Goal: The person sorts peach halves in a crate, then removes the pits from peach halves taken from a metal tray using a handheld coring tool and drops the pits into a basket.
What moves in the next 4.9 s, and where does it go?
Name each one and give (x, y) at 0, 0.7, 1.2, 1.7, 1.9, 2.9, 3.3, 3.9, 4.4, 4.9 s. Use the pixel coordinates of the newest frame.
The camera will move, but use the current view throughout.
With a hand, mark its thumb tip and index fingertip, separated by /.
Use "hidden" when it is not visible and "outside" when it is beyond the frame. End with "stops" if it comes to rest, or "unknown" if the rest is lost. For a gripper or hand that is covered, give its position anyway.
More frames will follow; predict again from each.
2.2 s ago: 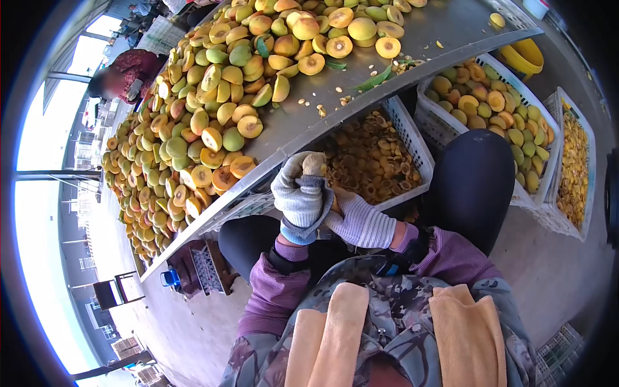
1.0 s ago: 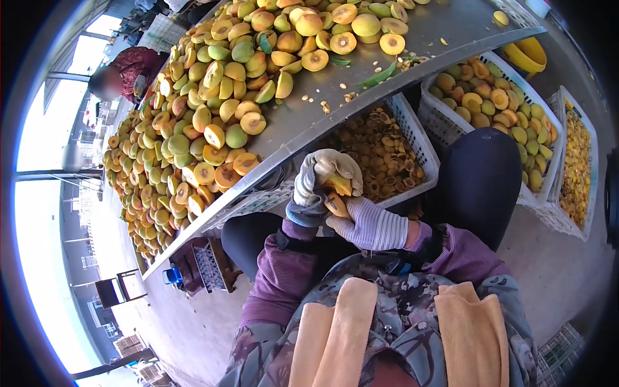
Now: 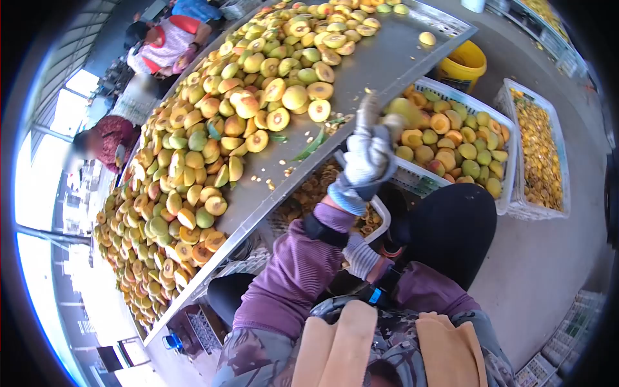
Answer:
wooden-handled coring tool: (315, 238) (314, 232) (284, 246) (289, 244) (291, 245) (293, 256) (322, 256) (316, 227) (293, 239) (291, 244)
yellow-green peach half: (216, 205) (209, 196) (261, 230) (269, 238) (271, 239) (258, 234) (326, 159) hidden hidden hidden
orange-fleshed peach half: (210, 194) (210, 194) (210, 194) (210, 194) (210, 194) (210, 194) (210, 194) (212, 193) (265, 228) (268, 239)
left hand: (376, 131)/(374, 106) (218, 212)/(211, 199) (240, 226)/(259, 217) (247, 231)/(272, 217) (251, 228)/(277, 220) (226, 224)/(259, 218) (307, 176)/(292, 148) (215, 198)/(211, 190) (278, 237)/(267, 216) (238, 226)/(274, 219)
right hand: (330, 234)/(333, 241) (306, 242)/(311, 246) (282, 259)/(291, 244) (288, 256)/(295, 242) (288, 257)/(296, 242) (292, 269)/(296, 273) (315, 238)/(319, 247) (308, 235)/(312, 240) (291, 251)/(300, 237) (292, 256)/(299, 242)

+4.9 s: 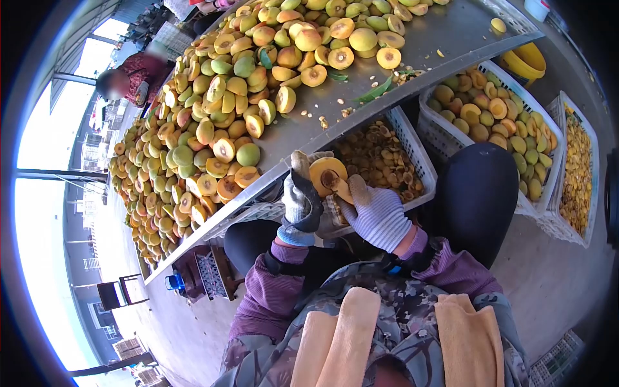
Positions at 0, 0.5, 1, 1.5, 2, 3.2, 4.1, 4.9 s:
wooden-handled coring tool: (342, 190) (341, 193) (344, 185) (344, 186) (340, 198) (341, 207) (338, 222) (375, 193)
orange-fleshed peach half: (328, 175) (328, 179) (329, 170) (330, 176) (330, 182) (341, 185) (339, 199) (309, 165)
left hand: (289, 156)/(329, 157) (301, 161)/(327, 168) (307, 165)/(319, 152) (327, 176)/(314, 155) (304, 160)/(334, 167) (332, 163)/(351, 178) (313, 166)/(352, 192) (291, 156)/(315, 147)
right hand: (342, 203)/(352, 188) (343, 207)/(352, 192) (337, 199)/(345, 187) (344, 201)/(355, 187) (336, 213)/(341, 203) (333, 221)/(331, 227) (333, 237)/(342, 253) (370, 192)/(371, 206)

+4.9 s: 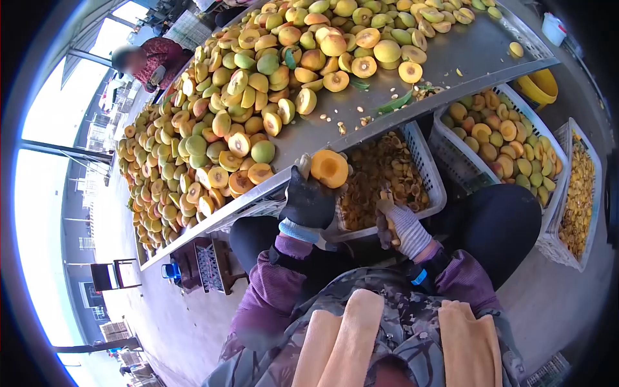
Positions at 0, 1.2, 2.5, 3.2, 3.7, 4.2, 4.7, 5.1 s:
wooden-handled coring tool: (387, 201) (372, 187) (358, 201) (355, 200) (358, 202) (354, 208) (355, 213) (357, 217)
pale yellow peach half: (306, 101) (351, 169) (349, 189) (336, 184) (349, 187) (348, 195) (357, 196) (365, 198)
left hand: (311, 158)/(335, 152) (323, 169)/(349, 147) (331, 174)/(346, 167) (309, 167)/(333, 162) (329, 176)/(343, 164) (335, 173)/(353, 170) (343, 169)/(364, 179) (362, 177)/(370, 183)
right hand: (382, 200)/(382, 213) (363, 201)/(372, 180) (357, 215)/(366, 202) (348, 213)/(361, 198) (351, 214)/(357, 203) (349, 219)/(352, 208) (346, 230)/(347, 237) (347, 231)/(345, 230)

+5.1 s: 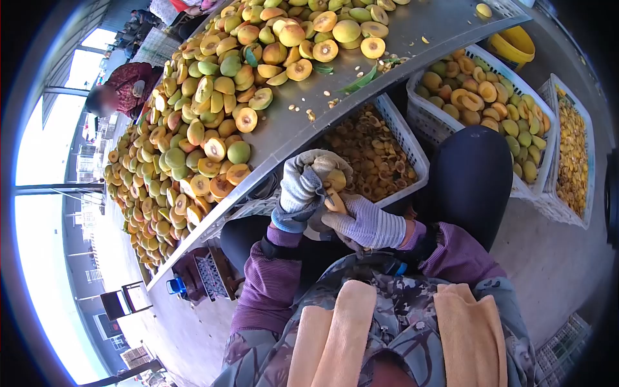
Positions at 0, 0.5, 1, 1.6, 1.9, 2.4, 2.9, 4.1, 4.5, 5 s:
wooden-handled coring tool: (334, 201) (331, 204) (348, 199) (360, 179) (365, 176) (387, 174) (398, 164) (331, 177) (337, 173) (337, 178)
pale yellow peach half: (335, 180) (334, 184) (303, 159) (324, 136) (356, 144) (414, 106) hidden hidden hidden hidden
orange-fleshed peach half: (246, 120) (246, 120) (246, 120) (246, 120) (246, 120) (246, 120) (262, 95) (317, 164) (321, 165) (323, 166)
left hand: (328, 160)/(342, 165) (314, 172)/(338, 167) (264, 149)/(306, 136) (308, 133)/(317, 115) (341, 144)/(343, 124) (396, 102)/(400, 86) (271, 96)/(263, 79) (319, 169)/(304, 145) (306, 157)/(318, 144) (287, 154)/(322, 147)
right hand: (325, 218)/(324, 217) (325, 222)/(342, 237) (351, 218)/(355, 229) (349, 190)/(357, 193) (352, 183)/(361, 163) (371, 184)/(373, 189) (380, 174)/(383, 176) (330, 189)/(341, 174) (337, 187)/(347, 170) (335, 193)/(343, 175)

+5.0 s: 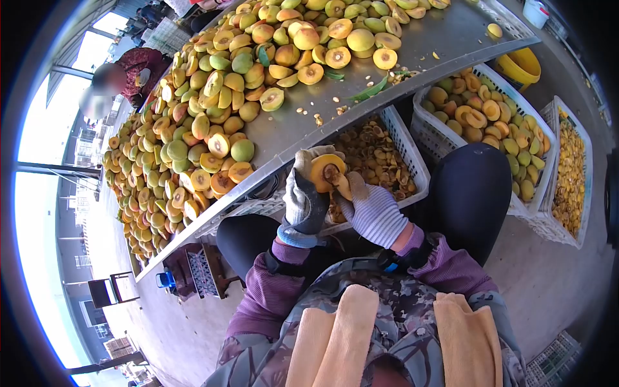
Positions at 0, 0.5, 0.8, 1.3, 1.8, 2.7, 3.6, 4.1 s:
wooden-handled coring tool: (341, 184) (339, 192) (338, 197) (340, 198) (371, 180) (375, 167) (334, 183) (339, 187)
orange-fleshed peach half: (328, 171) (330, 174) (330, 177) (333, 176) (336, 126) hidden hidden hidden
greenish peach half: (272, 100) (272, 100) (272, 100) (272, 100) (272, 100) (283, 100) (320, 170) (329, 170)
left hand: (296, 155)/(330, 152) (309, 155)/(335, 159) (312, 157)/(336, 160) (294, 153)/(342, 158) (321, 108)/(350, 103) (285, 101)/(274, 93) (293, 153)/(324, 151) (299, 154)/(333, 154)
right hand: (339, 198)/(348, 181) (339, 205)/(346, 187) (330, 210)/(333, 195) (334, 215)/(336, 224) (361, 185)/(361, 196) (368, 174)/(367, 184) (333, 195)/(345, 179) (333, 204)/(341, 189)

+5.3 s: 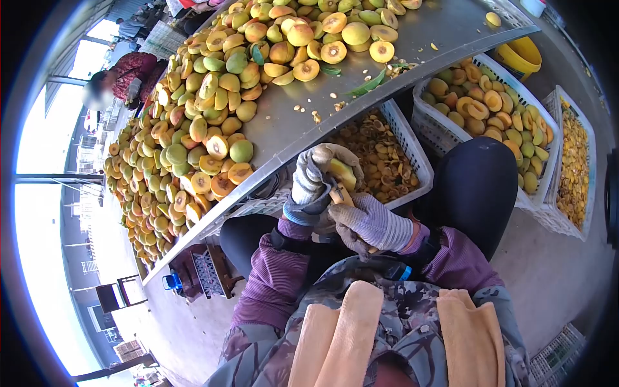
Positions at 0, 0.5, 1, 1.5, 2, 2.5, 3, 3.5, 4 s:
wooden-handled coring tool: (340, 197) (343, 202) (345, 200) (344, 201) (341, 199) (338, 210) (359, 173) (380, 157) (367, 168)
greenish peach half: (341, 174) (343, 177) (345, 176) (344, 176) (342, 171) (308, 154) (329, 159) (326, 158) (304, 147)
left hand: (323, 152)/(353, 165) (324, 158)/(353, 168) (318, 153)/(358, 165) (313, 150)/(357, 164) (300, 145)/(349, 151) (282, 148)/(304, 132) (316, 158)/(324, 139) (309, 154)/(321, 135) (280, 146)/(298, 128)
right hand: (332, 213)/(335, 227) (335, 219)/(332, 229) (336, 217)/(346, 233) (338, 215)/(344, 237) (335, 215)/(349, 238) (340, 216)/(348, 235) (339, 188)/(348, 172) (362, 171)/(373, 153) (355, 189)/(367, 176)

